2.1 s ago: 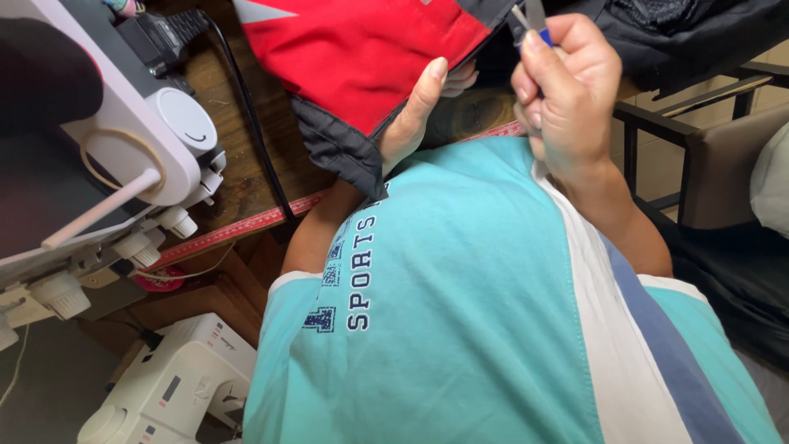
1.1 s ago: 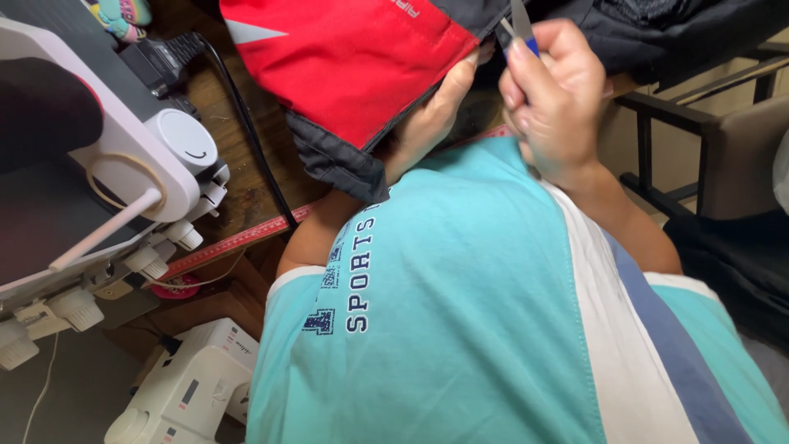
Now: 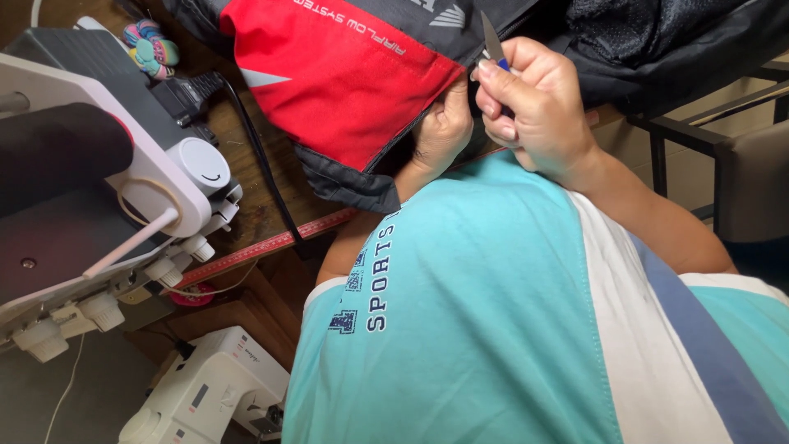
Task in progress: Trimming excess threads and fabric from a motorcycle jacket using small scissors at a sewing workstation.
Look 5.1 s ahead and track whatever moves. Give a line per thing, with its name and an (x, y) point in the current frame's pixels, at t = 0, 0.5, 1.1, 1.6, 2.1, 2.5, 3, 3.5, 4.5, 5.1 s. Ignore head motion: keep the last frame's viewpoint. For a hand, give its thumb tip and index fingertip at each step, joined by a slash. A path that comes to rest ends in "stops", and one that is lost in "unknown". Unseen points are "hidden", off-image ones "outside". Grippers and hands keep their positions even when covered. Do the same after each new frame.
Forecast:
red and black motorcycle jacket: (376, 76) (375, 77) (370, 71) (370, 68) (373, 64) (374, 64) (375, 64) (375, 65) (382, 92) (353, 148)
blue-handled thread snips: (499, 62) (508, 76) (491, 77) (502, 76) (507, 60) (514, 63) (511, 51) (516, 61) (485, 126) (486, 127)
left hand: (460, 75)/(453, 58) (469, 75)/(467, 50) (465, 58)/(477, 49) (458, 61)/(484, 75) (468, 55)/(493, 74) (469, 55)/(474, 28) (473, 57)/(496, 50) (471, 61)/(476, 76) (376, 154)/(391, 122) (300, 283)/(360, 162)
right hand: (481, 65)/(487, 81) (487, 78)/(501, 88) (470, 73)/(484, 85) (479, 75)/(498, 88) (486, 61)/(500, 72) (489, 64)/(514, 81) (491, 50)/(506, 62) (494, 61)/(515, 75) (469, 130)/(482, 130) (479, 110)/(498, 106)

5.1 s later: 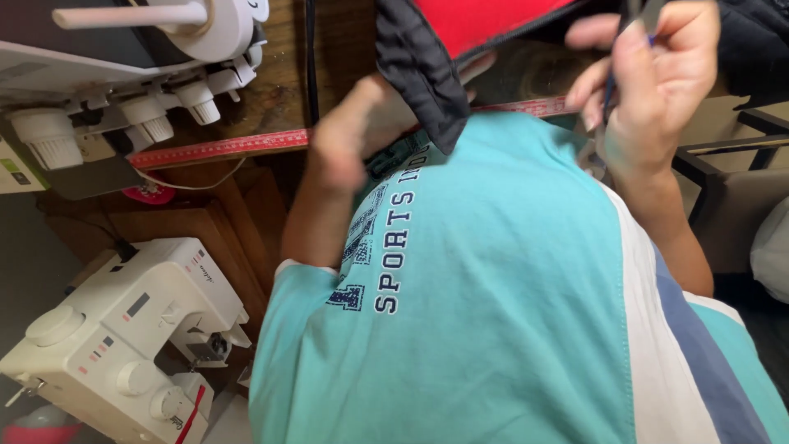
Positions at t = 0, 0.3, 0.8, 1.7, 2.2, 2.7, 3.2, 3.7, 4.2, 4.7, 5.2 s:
red and black motorcycle jacket: (469, 25) outside outside outside outside outside outside outside outside outside outside
blue-handled thread snips: (623, 55) (641, 22) outside (535, 21) (547, 17) outside outside (536, 55) (525, 54) (528, 45) (534, 38)
left hand: (341, 189)/(460, 54) (464, 9)/outside outside outside outside/(472, 4) outside outside/(436, 48) (480, 37)/(482, 26) (482, 40)/(485, 37) (458, 9)/(484, 6) outside/(466, 48)

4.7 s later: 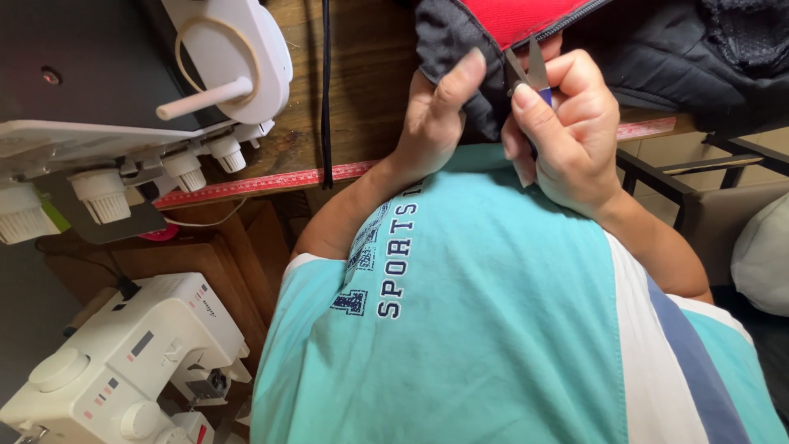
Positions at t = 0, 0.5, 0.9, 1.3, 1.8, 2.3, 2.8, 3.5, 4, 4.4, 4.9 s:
red and black motorcycle jacket: (512, 20) (521, 20) (531, 13) (531, 6) (529, 2) (518, 12) (506, 2) outside outside outside (446, 12)
blue-handled thread snips: (539, 89) (540, 81) (560, 78) (564, 68) (557, 78) (588, 55) (574, 52) (582, 58) (597, 30) (587, 56) (576, 38)
left hand: (476, 59)/(497, 55) (501, 48)/(481, 92) (517, 48)/(522, 62) (520, 47)/(511, 91) (523, 32)/(526, 44) (535, 60)/(524, 77) (524, 57)/(513, 54) (512, 45)/(502, 23) (502, 54)/(505, 29) (485, 77)/(524, 51) (507, 68)/(510, 71)
right hand: (520, 91)/(533, 93) (529, 89)/(541, 83) (540, 76)/(558, 84) (550, 71)/(553, 81) (545, 75)/(549, 85) (572, 48)/(579, 65) (563, 49)/(562, 65) (570, 52)/(554, 91) (586, 21)/(571, 65) (589, 32)/(565, 68) (565, 34)/(549, 69)

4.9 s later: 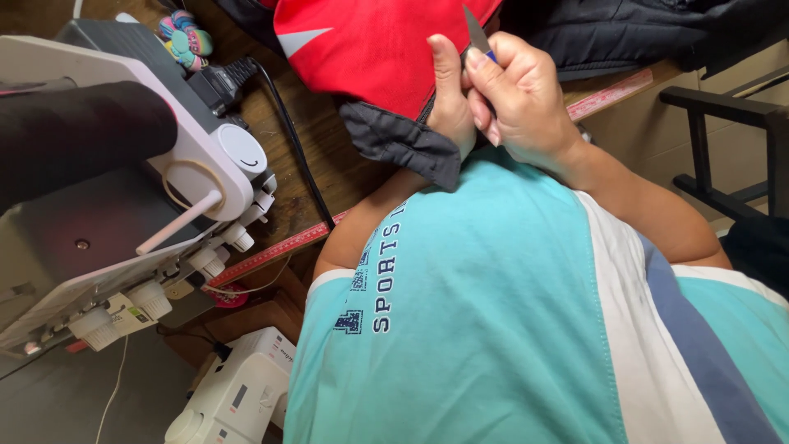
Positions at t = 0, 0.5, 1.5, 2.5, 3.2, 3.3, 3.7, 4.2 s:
red and black motorcycle jacket: (394, 52) (376, 55) (413, 87) (411, 99) (407, 102) (401, 109) (402, 112) (403, 129)
blue-handled thread snips: (485, 52) (540, 26) hidden hidden (486, 123) (471, 149) (513, 112) (516, 106)
left hand: (467, 77)/(474, 77) (405, 45)/(483, 29) (462, 85)/(466, 52) (455, 106)/(453, 95) (393, 196)/(386, 186) (404, 149)/(401, 135) (392, 148)/(388, 143) (403, 161)/(374, 177)
right hand: (470, 54)/(474, 84) (528, 30)/(526, 62) (465, 52)/(472, 63) (422, 126)/(439, 100) (432, 138)/(451, 141) (416, 152)/(433, 160) (458, 116)/(473, 107) (536, 96)/(524, 95)

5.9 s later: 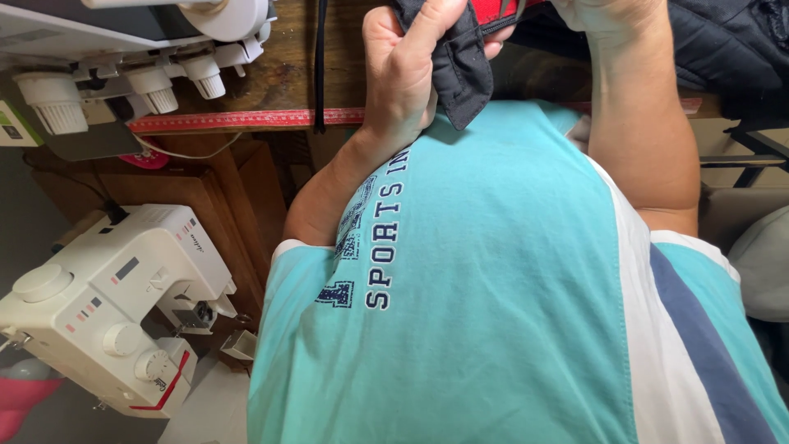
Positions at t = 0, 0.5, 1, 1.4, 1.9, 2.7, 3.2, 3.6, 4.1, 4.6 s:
red and black motorcycle jacket: (475, 37) (477, 38) (479, 27) (493, 18) (501, 7) (552, 6) (563, 8) (575, 7) outside outside
blue-handled thread snips: hidden hidden (643, 48) (593, 56) (656, 47) (726, 53) (749, 113) (762, 147) (749, 92) (731, 17)
left hand: outside/(467, 6) outside/(469, 7) (441, 1)/(463, 21) outside/(485, 7) (455, 49)/(437, 90) (551, 24)/outside (585, 20)/outside (590, 8)/outside outside/(619, 28) outside

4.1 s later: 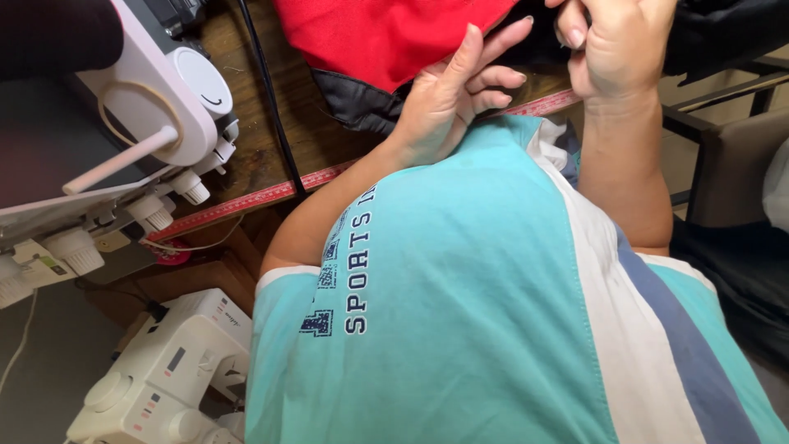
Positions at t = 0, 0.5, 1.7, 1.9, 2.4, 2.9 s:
red and black motorcycle jacket: (407, 35) (404, 33) (401, 27) (399, 27) (401, 27) (376, 25)
blue-handled thread snips: (661, 56) (607, 6) (618, 43) (594, 61) (675, 127) (504, 25)
left hand: (475, 31)/(523, 37) (482, 23)/outside (476, 15)/(535, 2) (473, 20)/(525, 1) (484, 26)/(478, 62) (441, 9)/outside
right hand: outside outside/(547, 1) outside outside (663, 117)/(684, 147) outside

